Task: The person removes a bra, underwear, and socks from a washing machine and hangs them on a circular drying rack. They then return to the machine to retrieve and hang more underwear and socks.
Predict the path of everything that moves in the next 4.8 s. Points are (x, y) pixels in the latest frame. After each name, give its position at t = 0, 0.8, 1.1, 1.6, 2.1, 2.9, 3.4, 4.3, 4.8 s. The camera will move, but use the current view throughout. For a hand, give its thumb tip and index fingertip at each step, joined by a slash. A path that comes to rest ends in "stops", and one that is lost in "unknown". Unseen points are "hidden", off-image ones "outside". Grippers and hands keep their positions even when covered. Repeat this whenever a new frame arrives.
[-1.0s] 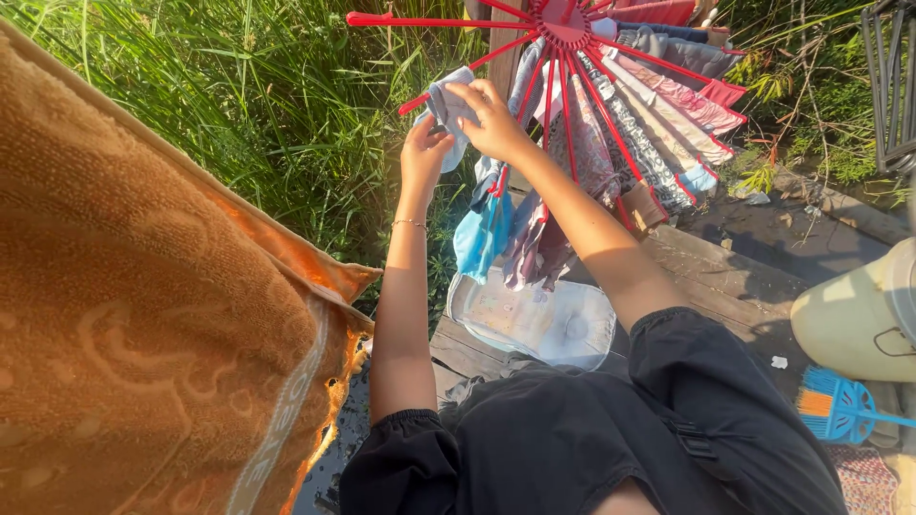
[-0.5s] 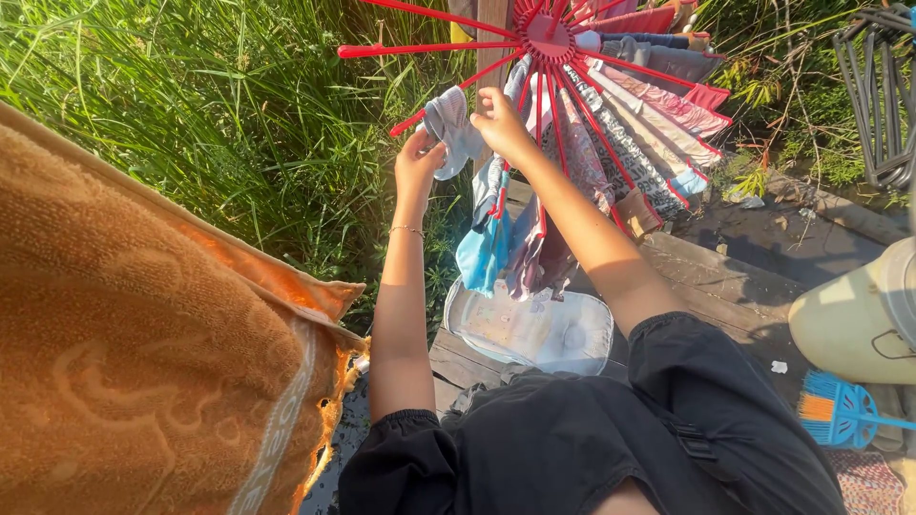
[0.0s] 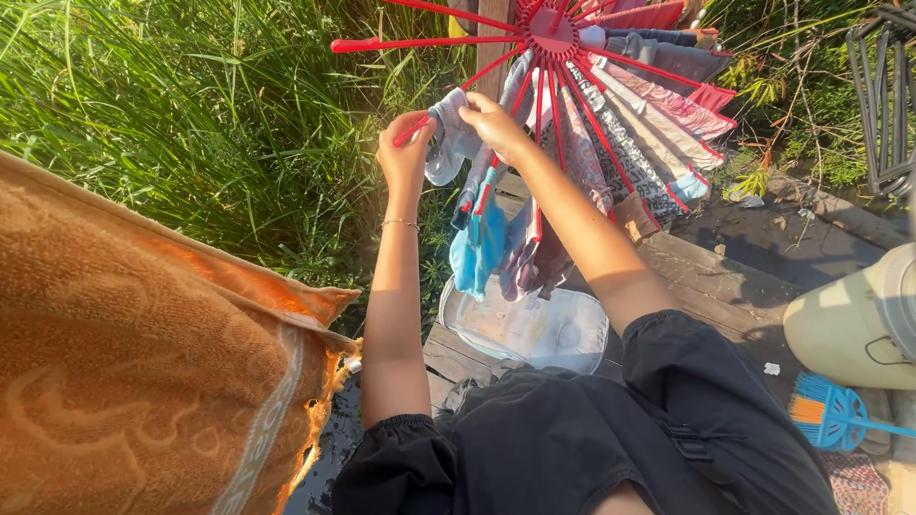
pale grey-blue small garment: (451, 134) (465, 128) (456, 138) (442, 155) (330, 201) (330, 201) (330, 201) hidden hidden
red circular drying rack: (552, 36) (551, 31) (546, 33) (543, 35) (547, 47) (555, 163) stops
left hand: (431, 122)/(425, 114) (442, 139)/(436, 129) (429, 147)/(425, 139) (418, 160)/(414, 151) (394, 188)/(388, 182) (397, 260)/(388, 250) (436, 303)/(429, 294) outside outside
right hand: (460, 108)/(455, 99) (476, 74)/(468, 74) (475, 74)/(473, 70) (455, 104)/(459, 88) (450, 119)/(451, 103) (508, 193)/(510, 185) (555, 270)/(560, 253) (581, 433)/(575, 410) outside

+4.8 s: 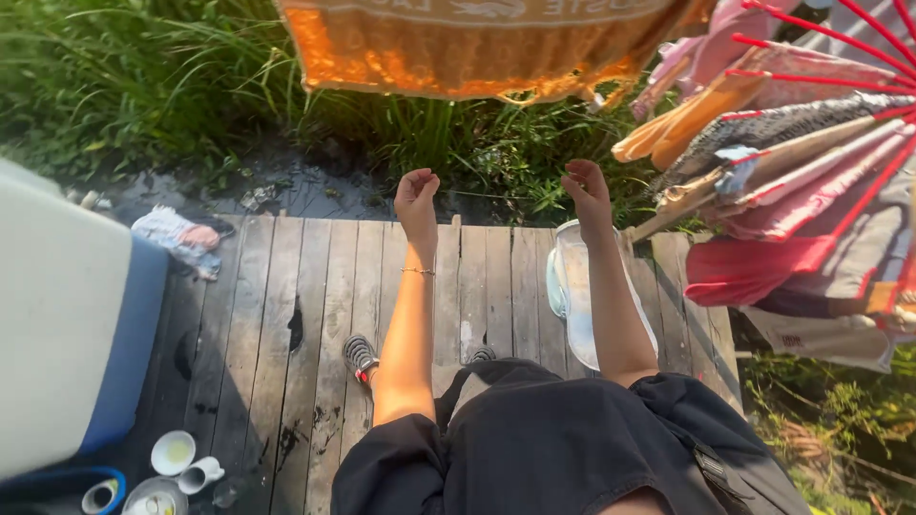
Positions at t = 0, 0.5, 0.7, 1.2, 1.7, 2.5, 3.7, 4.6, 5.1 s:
dark blue underwear: hidden hidden hidden hidden hidden outside (97, 215) (21, 171) (161, 135)
left hand: (433, 178)/(428, 171) (217, 253)/(209, 250) (146, 286)/(138, 285) (51, 337)/(41, 337) outside outside (45, 217)/(43, 213) (17, 179)/(17, 174) (149, 129)/(158, 136)
right hand: (564, 181)/(571, 165) (344, 187)/(342, 168) (272, 201)/(268, 184) (138, 237)/(132, 220) (78, 232)/(72, 217) (23, 188)/(17, 175) (124, 216)/(86, 203) (68, 163)/(76, 156) (208, 120)/(213, 115)

